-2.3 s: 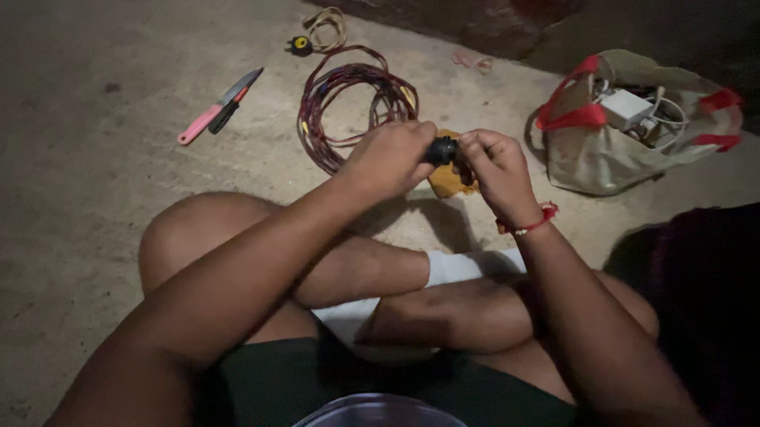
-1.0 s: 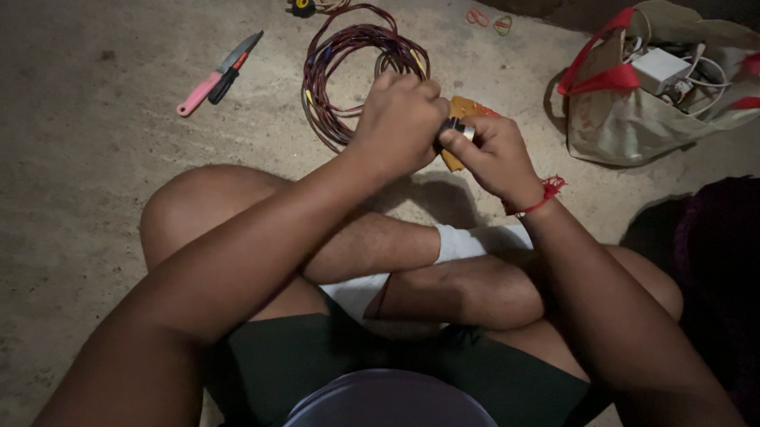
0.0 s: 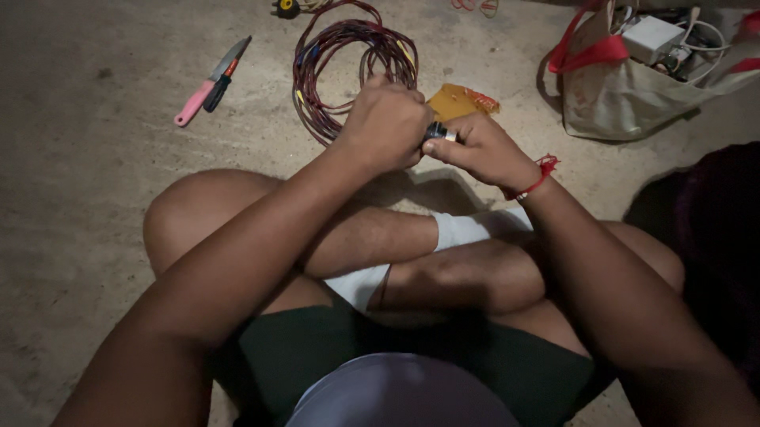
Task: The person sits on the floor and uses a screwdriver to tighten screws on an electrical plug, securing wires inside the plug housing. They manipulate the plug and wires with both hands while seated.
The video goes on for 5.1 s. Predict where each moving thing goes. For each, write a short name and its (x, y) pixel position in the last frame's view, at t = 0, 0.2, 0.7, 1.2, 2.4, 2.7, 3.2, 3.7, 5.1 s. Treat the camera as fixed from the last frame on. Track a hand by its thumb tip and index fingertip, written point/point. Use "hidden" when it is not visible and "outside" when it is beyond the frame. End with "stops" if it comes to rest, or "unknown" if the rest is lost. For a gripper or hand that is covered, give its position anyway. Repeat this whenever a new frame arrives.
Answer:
black and brass bulb holder with red wire: (441, 133) (440, 134) (441, 134) (441, 137) (426, 154) (421, 140) (433, 132) (430, 139) (459, 119)
left hand: (419, 143)/(411, 130) (419, 146)/(414, 133) (419, 148)/(414, 134) (412, 154)/(410, 140) (409, 142)/(400, 148) (403, 161)/(391, 138) (414, 119)/(412, 117) (400, 139)/(397, 133) (385, 115)/(401, 87)
right hand: (429, 148)/(433, 162) (428, 149)/(441, 164) (429, 151)/(445, 162) (432, 155)/(451, 162) (412, 173)/(426, 156) (413, 157)/(431, 142) (427, 144)/(432, 154) (423, 155)/(438, 163) (450, 140)/(446, 121)

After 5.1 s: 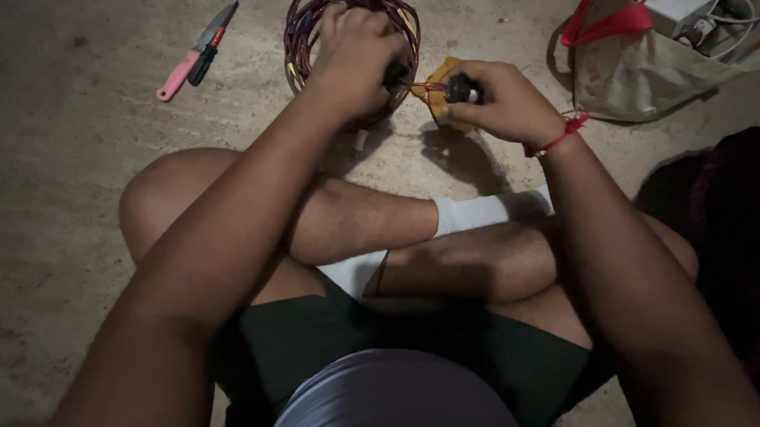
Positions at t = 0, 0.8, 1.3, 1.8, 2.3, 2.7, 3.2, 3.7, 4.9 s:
black and brass bulb holder with red wire: (463, 90) (615, 109) (599, 64) (452, 91) (456, 96) (467, 96) (461, 90) (458, 92) (451, 98)
black plastic holder cap: (395, 76) (355, 33) (369, 133) hidden hidden hidden hidden hidden hidden
left hand: (383, 85)/(401, 54) (355, 50)/(363, 20) (362, 12)/(353, 15) (445, 76)/(460, 66) (444, 74)/(468, 66) (447, 67)/(447, 73) (438, 70)/(436, 70) (431, 69)/(429, 68) (421, 82)/(425, 82)
right hand: (452, 114)/(449, 92) (641, 139)/(586, 140) (611, 89)/(566, 96) (477, 64)/(432, 57) (487, 56)/(450, 132) (496, 55)/(461, 136) (508, 55)/(451, 133) (502, 56)/(461, 140) (490, 61)/(439, 131)

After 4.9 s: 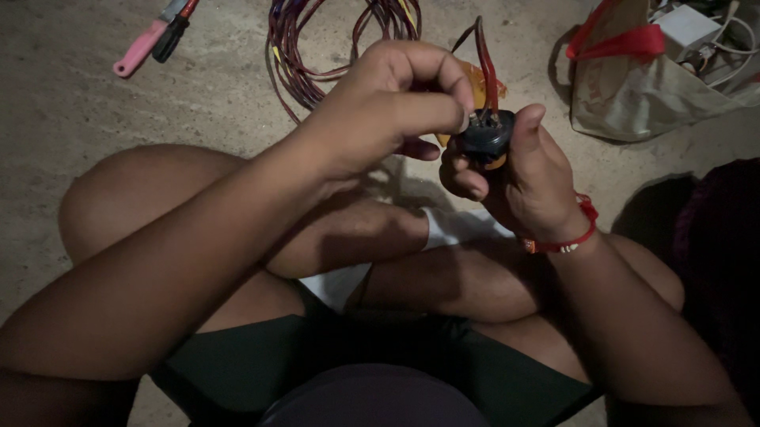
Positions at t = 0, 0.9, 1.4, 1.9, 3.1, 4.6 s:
black and brass bulb holder with red wire: (488, 135) (496, 133) (482, 108) (484, 120) (478, 119) (483, 141)
left hand: (456, 114)/(461, 113) (472, 115)/(496, 96) (468, 69)/(507, 73) (502, 165)/(519, 95) (481, 145)/(490, 99) (488, 186)/(502, 144)
right hand: (544, 98)/(464, 167) (547, 89)/(481, 180) (533, 98)/(462, 128) (508, 137)/(482, 144) (501, 141)/(492, 130) (530, 122)/(528, 114)

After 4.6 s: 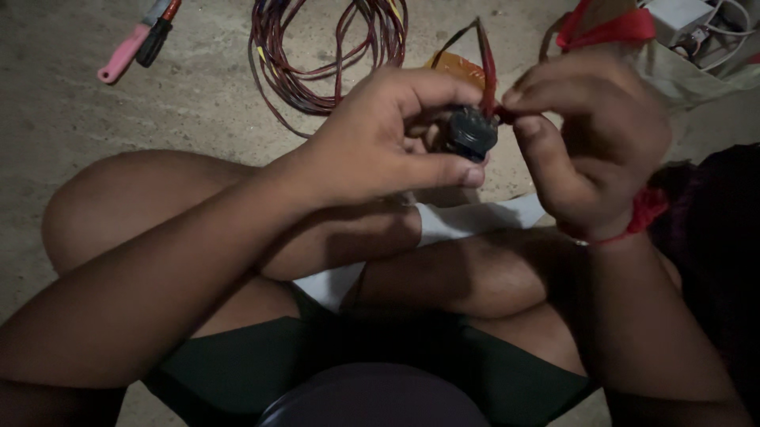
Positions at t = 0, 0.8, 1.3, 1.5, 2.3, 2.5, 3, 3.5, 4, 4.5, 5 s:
black and brass bulb holder with red wire: (470, 133) (470, 89) (466, 76) (464, 77) (465, 83) (467, 83) (461, 75) (462, 80) (461, 85) (461, 87) (457, 79)
left hand: (476, 179)/(490, 134) (464, 114)/(442, 72) (464, 107)/(462, 88) (462, 104)/(466, 90) (473, 116)/(462, 90) (474, 121)/(461, 96) (457, 97)/(450, 96) (463, 98)/(440, 107) (464, 105)/(442, 107) (461, 103)/(438, 112) (462, 106)/(436, 97)
right hand: (518, 110)/(515, 102) (504, 108)/(519, 101) (494, 99)/(512, 95) (495, 101)/(509, 96) (495, 103)/(511, 112) (494, 101)/(498, 109) (492, 98)/(506, 95) (496, 99)/(504, 101) (491, 105)/(502, 109) (484, 109)/(505, 112) (487, 106)/(498, 104)

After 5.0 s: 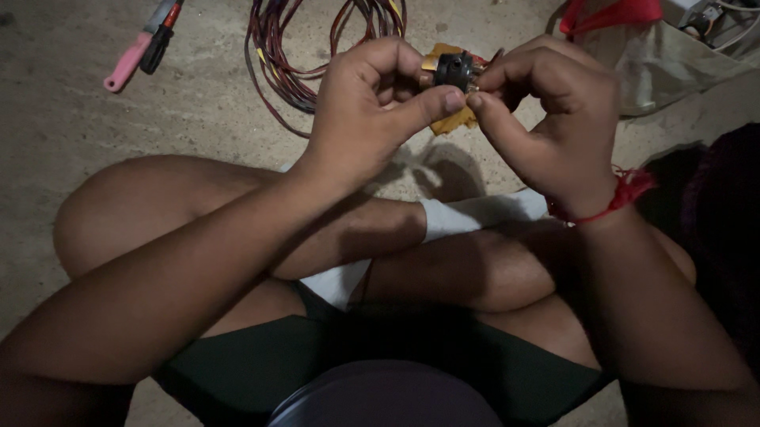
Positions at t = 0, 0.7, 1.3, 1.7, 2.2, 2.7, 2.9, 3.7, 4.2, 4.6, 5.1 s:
black and brass bulb holder with red wire: (449, 71) (451, 74) (460, 74) (464, 77) (460, 74) (461, 74) (461, 74) (458, 69) (456, 73) (427, 46) outside
left hand: (455, 97)/(429, 90) (456, 102)/(438, 89) (457, 97)/(448, 86) (436, 80)/(448, 79) (448, 94)/(448, 77) (447, 98)/(444, 82) (447, 98)/(441, 82) (448, 94)/(445, 72) (450, 95)/(429, 48) (445, 80)/(437, 21) outside
right hand: (480, 96)/(491, 94) (478, 92)/(493, 99) (490, 91)/(488, 95) (493, 89)/(489, 93) (482, 85)/(489, 97) (488, 84)/(489, 96) (487, 87)/(488, 99) (482, 88)/(488, 97) (484, 87)/(490, 96) (494, 70)/(488, 89) (381, 157)/(370, 150)

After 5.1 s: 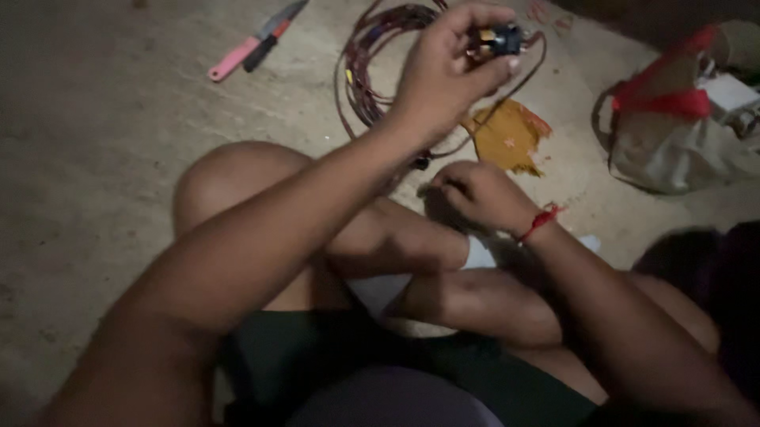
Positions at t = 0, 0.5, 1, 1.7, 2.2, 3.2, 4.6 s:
black and brass bulb holder with red wire: (501, 40) (486, 20) (516, 36) (527, 98) (533, 115) (531, 127) (536, 132)
black and orange screwdriver: (265, 47) (265, 47) (273, 105) (668, 176) (666, 198) (633, 187) (638, 188)
pink-handled knife: (255, 39) (255, 39) (254, 71) (333, 50) stops
left hand: (512, 64)/(509, 18) (509, 31)/outside (534, 57)/(528, 17) (532, 125)/(544, 83) (538, 143)/(549, 102) (533, 154)/(548, 114) (545, 158)/(558, 118)
right hand: (449, 190)/(439, 183) (303, 117)/(304, 103) (279, 108)/(277, 101) (659, 171)/(687, 163) (650, 213)/(669, 174) (633, 204)/(631, 180) (601, 185)/(646, 165)

